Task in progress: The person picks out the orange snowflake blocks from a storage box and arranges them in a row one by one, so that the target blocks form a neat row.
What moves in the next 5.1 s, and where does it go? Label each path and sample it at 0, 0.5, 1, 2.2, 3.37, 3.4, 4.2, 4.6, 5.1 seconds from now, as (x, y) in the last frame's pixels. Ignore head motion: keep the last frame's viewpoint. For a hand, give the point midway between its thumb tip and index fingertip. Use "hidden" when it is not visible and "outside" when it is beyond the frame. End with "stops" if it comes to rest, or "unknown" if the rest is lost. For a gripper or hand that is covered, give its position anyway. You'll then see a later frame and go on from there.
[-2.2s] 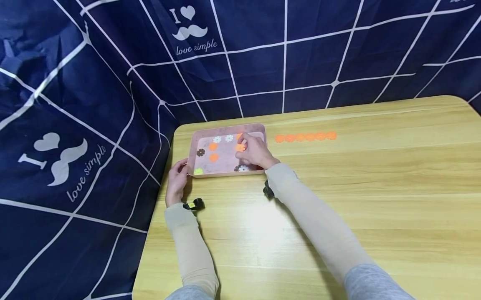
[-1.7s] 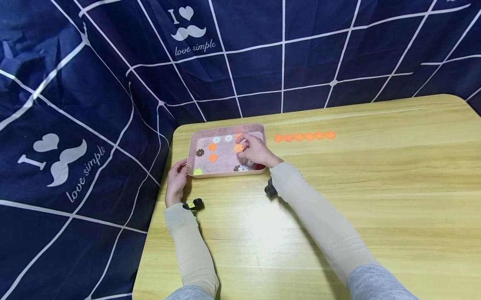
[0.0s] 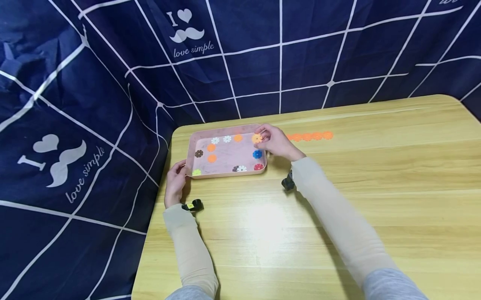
orange snowflake block: (257, 138) (283, 130) (309, 122) (345, 130) (341, 133) (341, 133) (338, 133) stops
right hand: (263, 140) (289, 131) (316, 123) (348, 130) stops

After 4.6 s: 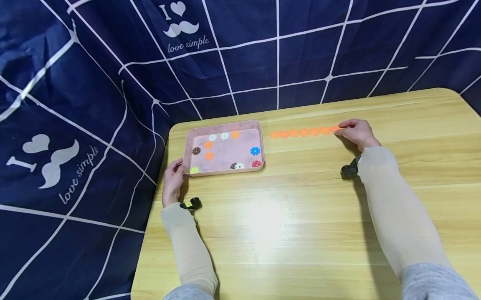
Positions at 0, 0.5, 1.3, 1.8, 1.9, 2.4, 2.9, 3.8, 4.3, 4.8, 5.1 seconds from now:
orange snowflake block: (209, 156) (209, 156) (209, 156) (209, 156) (209, 156) (208, 156) (216, 155) (225, 156) (226, 155) (228, 147) (229, 142)
right hand: (345, 128) (346, 125) (280, 114) (229, 143) (224, 150) (218, 158) (226, 158) (232, 158) (233, 156) (234, 146) (236, 143)

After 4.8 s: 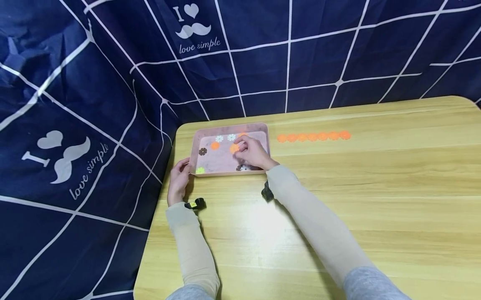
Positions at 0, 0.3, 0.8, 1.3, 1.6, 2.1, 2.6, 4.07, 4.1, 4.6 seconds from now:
orange snowflake block: (234, 149) (236, 144) (245, 139) (259, 133) (273, 128) (302, 122) (324, 121) (360, 132) stops
right hand: (241, 148) (243, 145) (251, 141) (266, 134) (280, 128) (309, 122) (332, 121) (367, 132) stops

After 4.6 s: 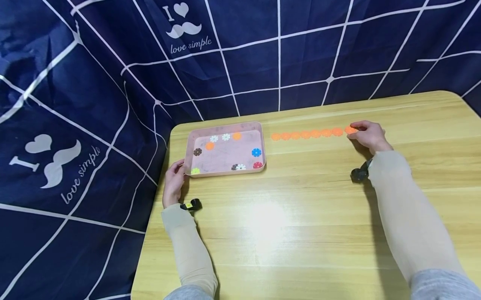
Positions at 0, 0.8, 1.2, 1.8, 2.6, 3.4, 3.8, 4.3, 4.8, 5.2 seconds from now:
orange snowflake block: (237, 136) (237, 136) (237, 136) (237, 136) (237, 136) (237, 136) (236, 135) (238, 144) stops
right hand: (357, 128) (359, 130) (358, 130) (357, 130) (311, 109) (250, 138) (246, 144) stops

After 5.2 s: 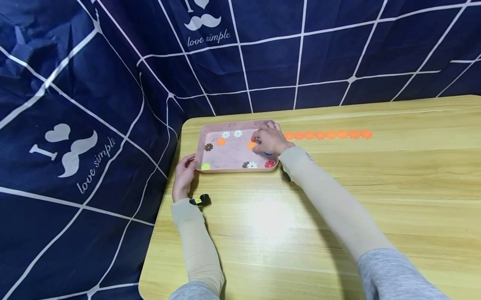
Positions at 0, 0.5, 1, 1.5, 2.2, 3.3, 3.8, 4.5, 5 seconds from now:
orange snowflake block: (252, 145) (253, 146) (253, 144) (258, 125) (266, 124) (305, 119) (339, 118) (381, 120) (389, 127)
right hand: (259, 146) (262, 148) (261, 145) (266, 125) (273, 124) (312, 121) (347, 120) (389, 121) (395, 126)

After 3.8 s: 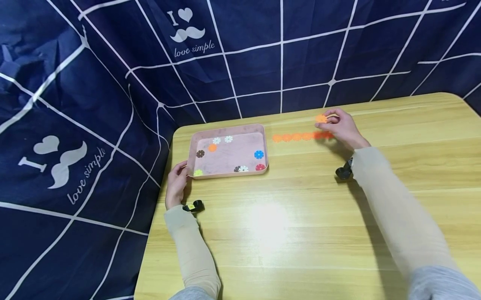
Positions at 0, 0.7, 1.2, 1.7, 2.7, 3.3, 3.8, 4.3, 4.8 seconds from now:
orange snowflake block: (322, 119) (360, 119) (367, 125) (365, 130) (362, 131) stops
right hand: (329, 120) (367, 119) (373, 124) (370, 128) (369, 128) (369, 131) (368, 130) (361, 121) (273, 126)

